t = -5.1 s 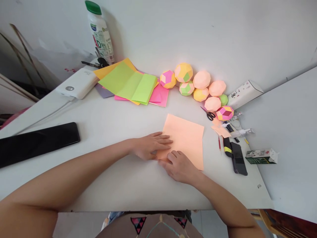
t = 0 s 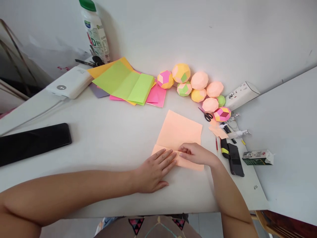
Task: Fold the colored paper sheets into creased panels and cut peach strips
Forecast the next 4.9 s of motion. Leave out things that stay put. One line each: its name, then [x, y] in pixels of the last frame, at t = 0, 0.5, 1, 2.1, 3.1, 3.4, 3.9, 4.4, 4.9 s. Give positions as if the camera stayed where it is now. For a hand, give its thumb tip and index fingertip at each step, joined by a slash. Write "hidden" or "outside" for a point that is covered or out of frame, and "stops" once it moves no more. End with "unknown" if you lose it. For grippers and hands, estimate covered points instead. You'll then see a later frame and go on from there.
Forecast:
peach paper sheet: [180, 139] [177, 135] [176, 135] stops
left hand: [168, 184]/[177, 162] [170, 183]/[173, 158] [169, 183]/[172, 159] [170, 189]/[171, 160] [169, 189]/[170, 158] [168, 190]/[170, 159] [168, 190]/[168, 158] stops
right hand: [181, 153]/[182, 155] [178, 141]/[180, 146] [175, 142]/[178, 147] [174, 146]/[164, 142] [167, 142]/[160, 138] stops

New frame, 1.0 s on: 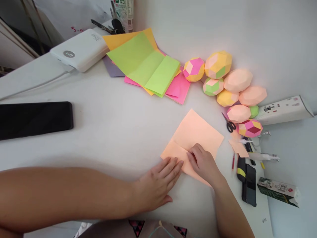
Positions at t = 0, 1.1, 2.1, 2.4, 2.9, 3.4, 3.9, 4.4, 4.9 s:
left hand: [174, 200]/[182, 171] [173, 207]/[180, 172] [171, 205]/[180, 169] [171, 206]/[179, 170] [170, 206]/[177, 168] [169, 207]/[177, 169] [169, 205]/[177, 169] [169, 205]/[176, 168] [172, 198]/[170, 163]
right hand: [190, 153]/[192, 159] [188, 157]/[177, 149] [181, 150]/[173, 142] stops

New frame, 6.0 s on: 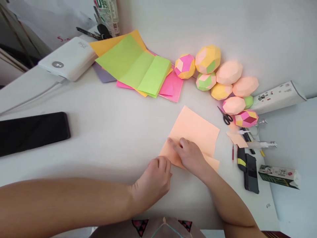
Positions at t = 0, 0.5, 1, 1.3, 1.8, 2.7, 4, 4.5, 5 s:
peach paper sheet: [191, 139] [194, 142] [183, 155] [180, 158] [178, 158] [178, 156] [180, 160] [181, 161] [177, 160]
left hand: [169, 173]/[158, 174] [161, 154]/[161, 159] [159, 179]/[164, 181] [167, 184]/[164, 188] [172, 202]/[187, 194] [176, 203]/[192, 191] stops
right hand: [182, 150]/[169, 139] [187, 150]/[182, 139] [212, 182]/[215, 174] [213, 185]/[211, 182] [212, 185]/[208, 190] [211, 185]/[207, 190] [212, 191]/[217, 188] [197, 190]/[219, 181] [209, 188]/[226, 181]

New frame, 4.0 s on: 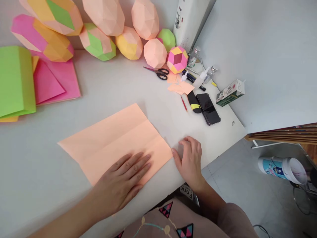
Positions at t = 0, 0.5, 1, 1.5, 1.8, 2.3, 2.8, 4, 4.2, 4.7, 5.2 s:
peach paper sheet: [119, 150] [120, 151] [120, 151] [111, 147] [113, 145] [112, 144] [129, 128] [129, 127] [130, 123] [132, 123] [129, 127]
left hand: [143, 185]/[153, 164] [143, 184]/[153, 163] [143, 184]/[152, 163] [139, 170]/[142, 156] [132, 179]/[139, 156] [127, 194]/[135, 153] [114, 169]/[122, 156] [102, 162]/[114, 154] [101, 162]/[114, 154] [101, 162]/[116, 154] [99, 163]/[116, 154]
right hand: [175, 149]/[179, 143] [158, 160]/[172, 138] [173, 148]/[185, 131] [159, 156]/[152, 151] [158, 146]/[153, 142] [120, 186]/[129, 152] [167, 137]/[167, 127] [137, 154]/[129, 157] [150, 150]/[142, 153] [179, 144]/[170, 145] [183, 143]/[175, 145]

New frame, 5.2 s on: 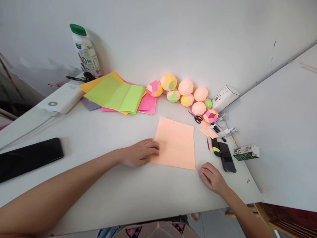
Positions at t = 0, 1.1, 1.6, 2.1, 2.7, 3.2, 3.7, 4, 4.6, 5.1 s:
peach paper sheet: [174, 143] [174, 142] [169, 136] [157, 148] [146, 148] [147, 148] [148, 146] stops
black and yellow utility knife: [216, 147] [216, 147] [216, 147] [216, 147] [216, 142] [210, 143] [210, 145] [208, 140] [188, 150] [186, 150]
left hand: [147, 158]/[158, 157] [147, 157]/[158, 157] [157, 160]/[161, 152] [164, 183]/[171, 167] [161, 168]/[167, 154] stops
right hand: [202, 173]/[197, 171] [183, 169]/[178, 170] [189, 148]/[187, 143] [187, 145]/[183, 142] [212, 143]/[210, 141] [209, 146]/[211, 142] [213, 140]/[209, 139] [209, 143]/[207, 136] [192, 158]/[186, 146] [191, 154]/[188, 150]

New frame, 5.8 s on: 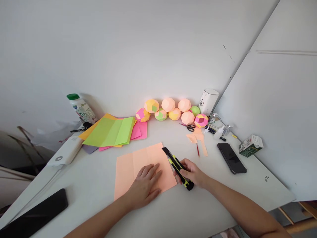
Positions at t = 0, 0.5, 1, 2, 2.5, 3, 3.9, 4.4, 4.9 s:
peach paper sheet: [144, 170] [144, 170] [142, 170] [136, 178] [137, 179] [137, 179] [136, 178] [136, 178] [140, 176]
black and yellow utility knife: [179, 169] [181, 172] [181, 168] [185, 183] [192, 177] [197, 175] [194, 175] [190, 197] [194, 203]
left hand: [158, 189]/[163, 172] [158, 189]/[163, 172] [158, 187]/[162, 170] [149, 173]/[153, 162] [150, 173]/[153, 161] [150, 173]/[154, 161] [155, 181]/[157, 164] [164, 168]/[159, 165] [170, 175]/[166, 160]
right hand: [180, 170]/[181, 168] [179, 168]/[185, 169] [182, 164]/[183, 167] [197, 190]/[186, 178] [202, 183]/[191, 172] [205, 181]/[196, 170] [204, 182]/[193, 171] [201, 208]/[190, 190] [206, 217]/[193, 199]

